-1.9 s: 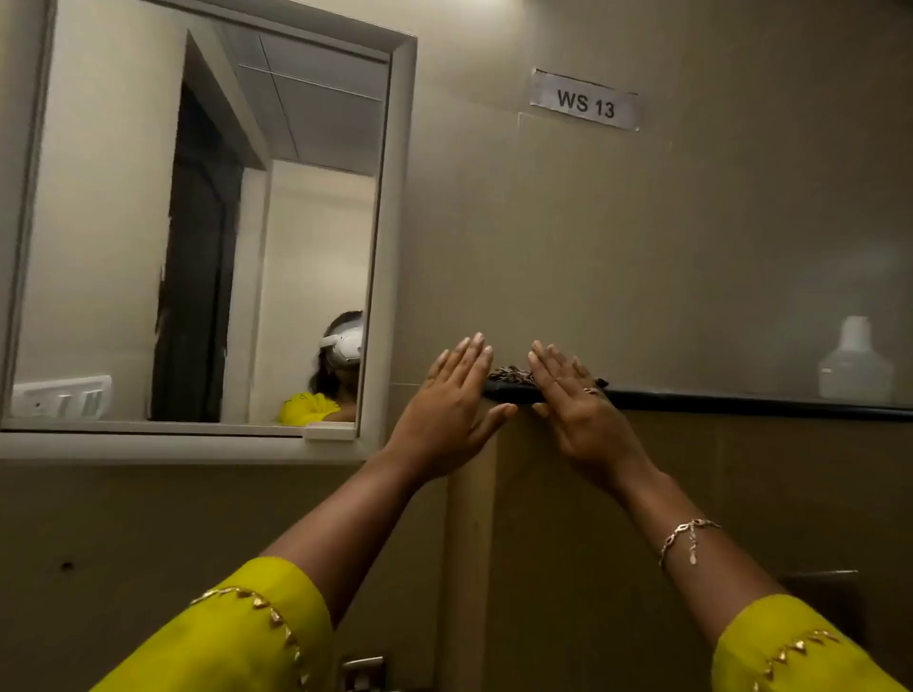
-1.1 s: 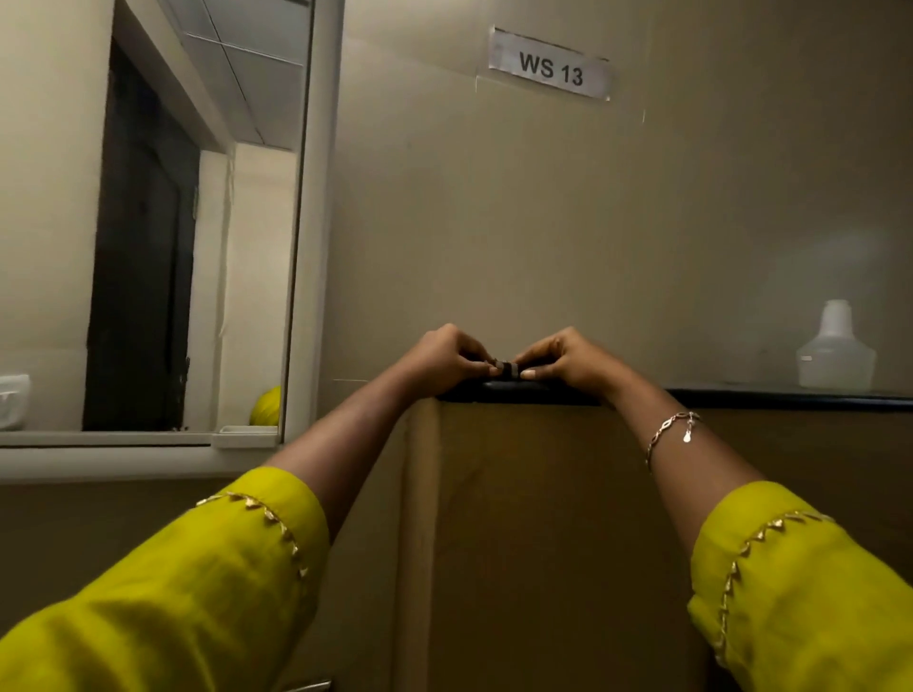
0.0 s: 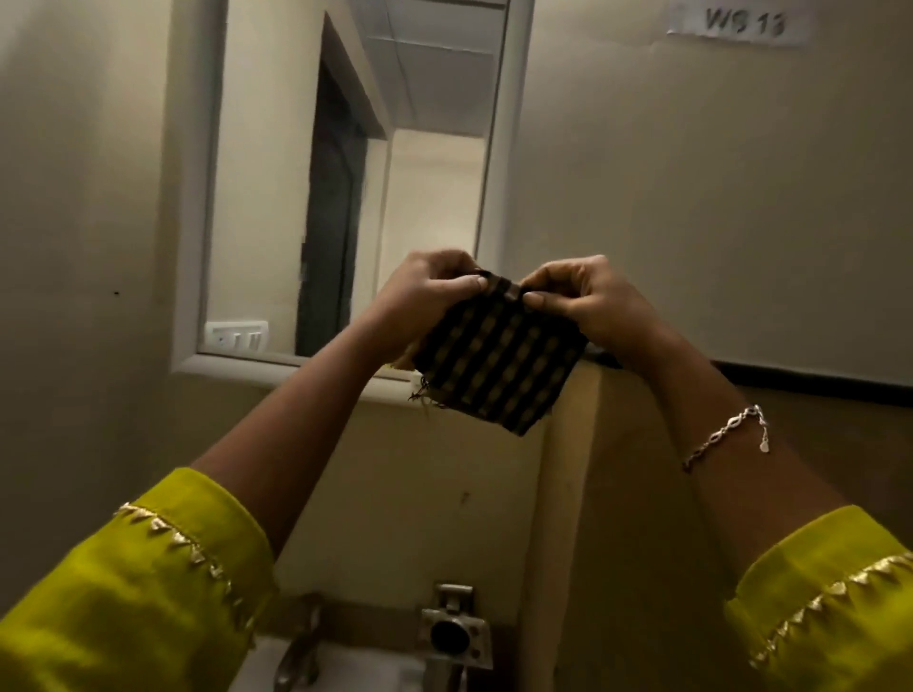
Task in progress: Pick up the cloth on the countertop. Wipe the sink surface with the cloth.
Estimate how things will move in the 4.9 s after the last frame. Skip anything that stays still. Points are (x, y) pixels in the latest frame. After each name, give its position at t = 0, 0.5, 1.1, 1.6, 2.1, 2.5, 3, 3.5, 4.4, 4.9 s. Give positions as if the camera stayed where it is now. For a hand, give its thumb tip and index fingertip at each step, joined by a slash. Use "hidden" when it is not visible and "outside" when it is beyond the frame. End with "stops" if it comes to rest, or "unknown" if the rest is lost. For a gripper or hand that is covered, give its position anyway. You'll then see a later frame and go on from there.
black and tan checkered cloth: (499, 354) (284, 517) (189, 621) outside outside outside outside (212, 623) (243, 660) (205, 648)
left hand: (484, 279)/(484, 293) (323, 425)/(327, 437) (190, 543)/(191, 562) (188, 664)/(206, 630) (170, 645)/(164, 638) (127, 682)/(127, 670) outside outside outside outside
right hand: (521, 296)/(511, 297) (417, 490)/(414, 497) (284, 588)/(272, 573) (199, 665)/(182, 672) (213, 674)/(209, 665) outside outside (243, 655)/(243, 608) outside/(239, 690) (167, 670)/(196, 669)

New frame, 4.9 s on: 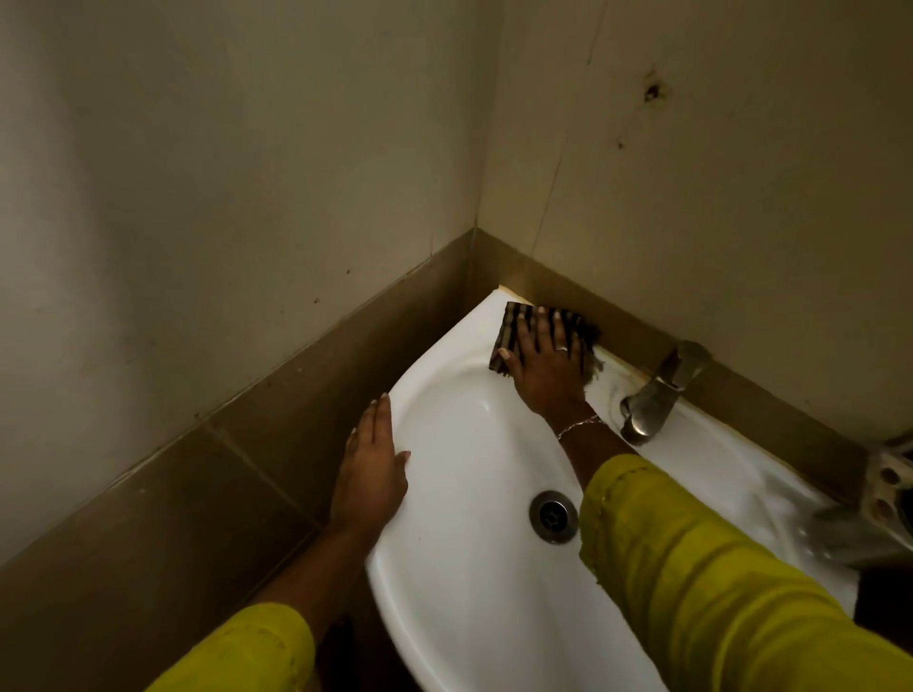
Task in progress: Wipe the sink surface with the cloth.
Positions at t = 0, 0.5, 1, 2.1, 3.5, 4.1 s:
black and tan checkered cloth: (544, 337) (497, 312) (507, 321) (507, 343) (583, 385) (521, 347)
right hand: (507, 340)/(526, 343) (454, 326)/(469, 296) (467, 331)/(491, 307) (460, 347)/(482, 320) (544, 412)/(574, 377) (477, 363)/(508, 327)

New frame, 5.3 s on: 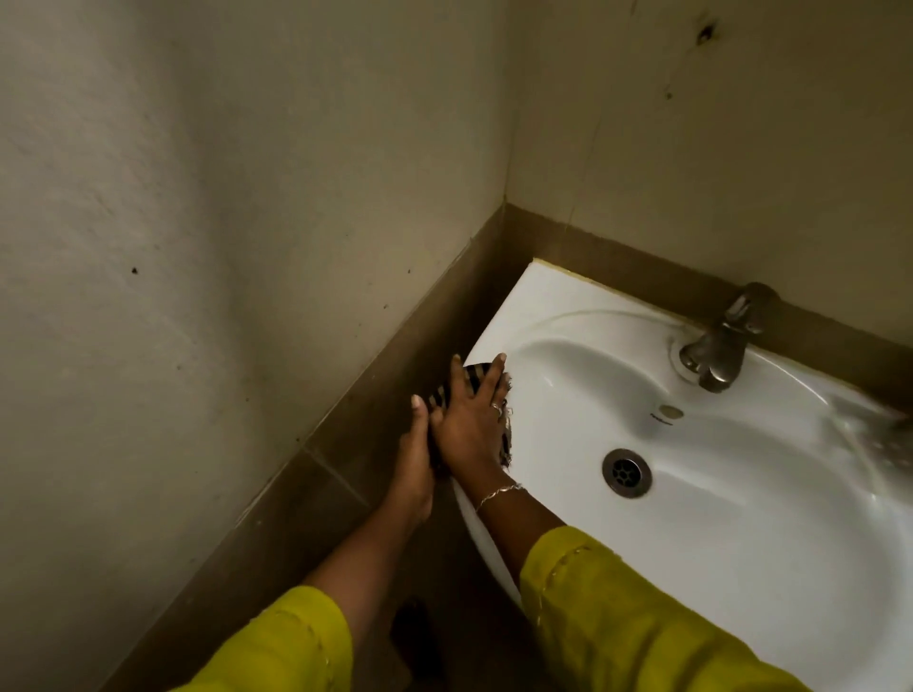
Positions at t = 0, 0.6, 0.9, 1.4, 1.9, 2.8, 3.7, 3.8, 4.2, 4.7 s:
black and tan checkered cloth: (471, 392) (497, 512) (541, 572) (612, 653) outside (858, 642) (857, 565) (867, 569) (856, 519) (870, 476)
left hand: (420, 399)/(456, 403) (463, 474)/(484, 490) (496, 523)/(475, 497) (636, 580)/(584, 522) (626, 568)/(552, 539) (602, 572)/(557, 567) (606, 551)/(548, 517) (609, 541)/(546, 514) (588, 522)/(536, 498) (603, 512)/(542, 483)
right hand: (433, 394)/(461, 351) (464, 544)/(464, 472) (514, 601)/(500, 523) outside/(592, 630) outside/(734, 655) (782, 667)/(802, 633) (838, 584)/(861, 527) (851, 575)/(886, 525) (839, 566)/(890, 508) (847, 510)/(893, 468)

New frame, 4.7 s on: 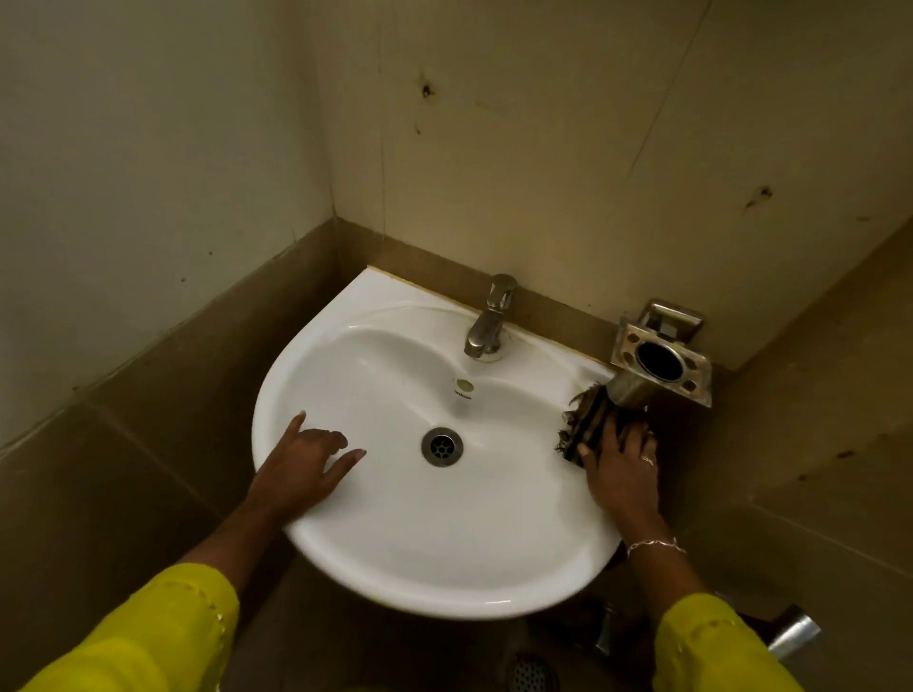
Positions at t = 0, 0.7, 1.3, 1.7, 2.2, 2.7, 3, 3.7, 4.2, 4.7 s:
black and tan checkered cloth: (599, 424) (580, 374) (530, 349) (517, 371) (460, 350) (440, 323) (400, 321) (294, 377) (289, 386) (297, 442)
left hand: (367, 449)/(344, 445) (344, 423)/(327, 451) (343, 420)/(328, 450) (334, 414)/(319, 422) (318, 405)/(305, 408) (297, 400)/(291, 394) (294, 401)/(279, 384) (295, 401)/(266, 381) (298, 401)/(265, 378) (294, 405)/(270, 384)
right hand: (584, 451)/(615, 417) (550, 400)/(567, 406) (502, 352)/(519, 369) (491, 392)/(505, 368) (449, 410)/(456, 356) (422, 370)/(434, 331) (380, 346)/(380, 303) (302, 362)/(312, 329) (252, 405)/(270, 366) (245, 458)/(271, 421)

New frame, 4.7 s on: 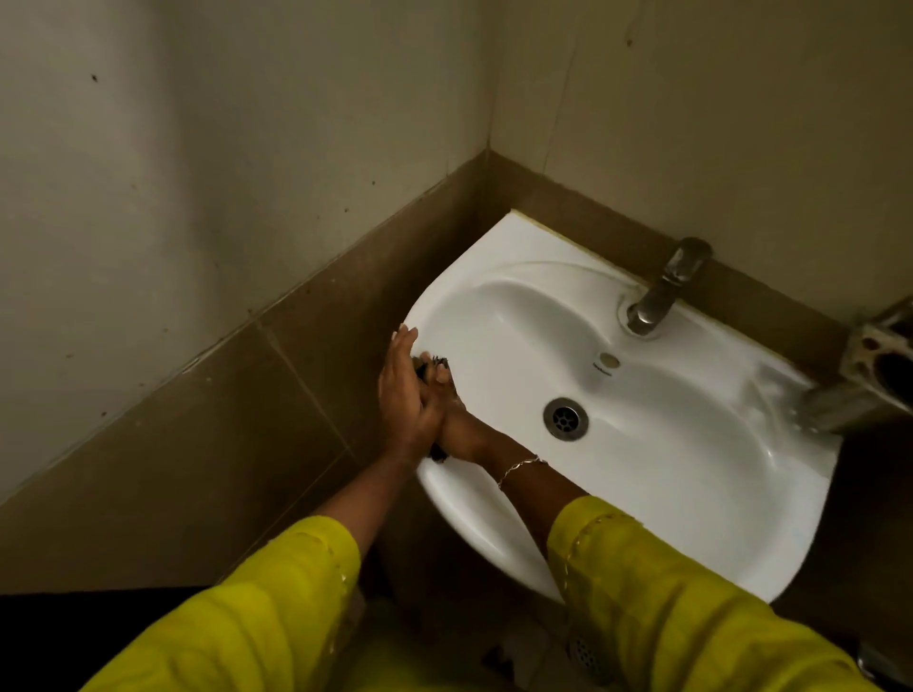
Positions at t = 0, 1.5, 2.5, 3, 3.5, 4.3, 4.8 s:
black and tan checkered cloth: (432, 392) (638, 569) (659, 389) (593, 351) (695, 420) (575, 541) (475, 420)
left hand: (445, 359)/(415, 330) (499, 412)/(454, 370) (500, 406)/(454, 390) (497, 404)/(451, 393) (493, 407)/(453, 381) (470, 379)/(456, 372) (447, 370)/(449, 351)
right hand: (387, 401)/(406, 365) (624, 584)/(591, 540) (719, 430)/(666, 416) (628, 377)/(617, 380) (689, 458)/(706, 455) (591, 551)/(561, 509) (429, 441)/(432, 394)

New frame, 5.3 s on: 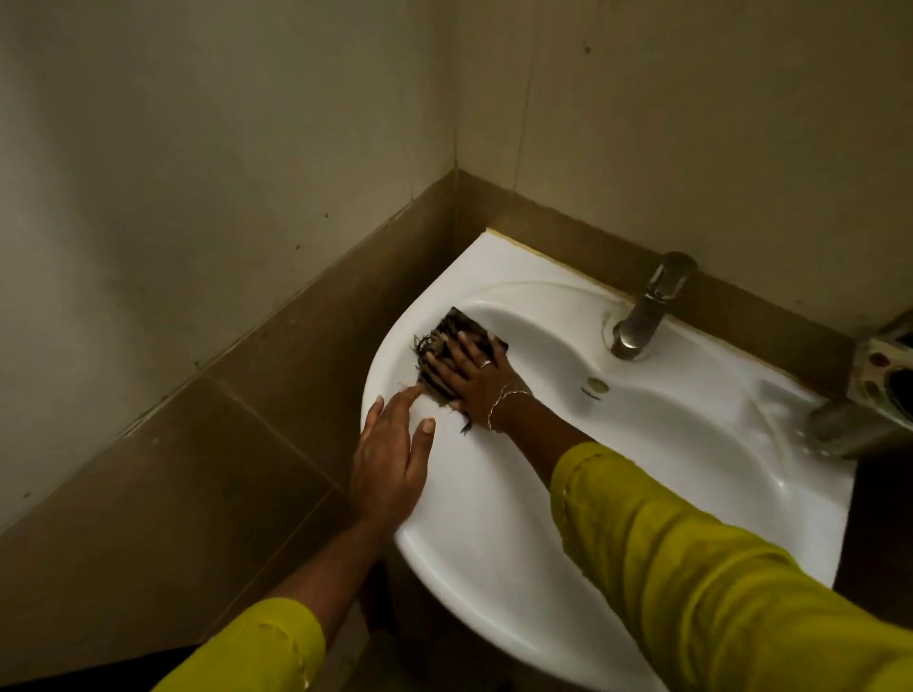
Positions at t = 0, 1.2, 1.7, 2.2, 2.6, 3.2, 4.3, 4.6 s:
black and tan checkered cloth: (456, 354) (551, 372) (489, 366) (442, 411) (455, 484) (589, 565) (580, 402) (624, 440)
left hand: (434, 415)/(416, 384) (431, 418)/(421, 388) (433, 419)/(422, 385) (431, 415)/(422, 391) (429, 416)/(421, 386) (442, 429)/(424, 410) (438, 433)/(426, 433) (434, 434)/(424, 430)
right hand: (456, 403)/(452, 378) (556, 413)/(545, 385) (467, 397)/(470, 352) (401, 449)/(412, 402) (417, 511)/(412, 459) (608, 604)/(588, 553) (630, 446)/(608, 423) (651, 471)/(636, 454)

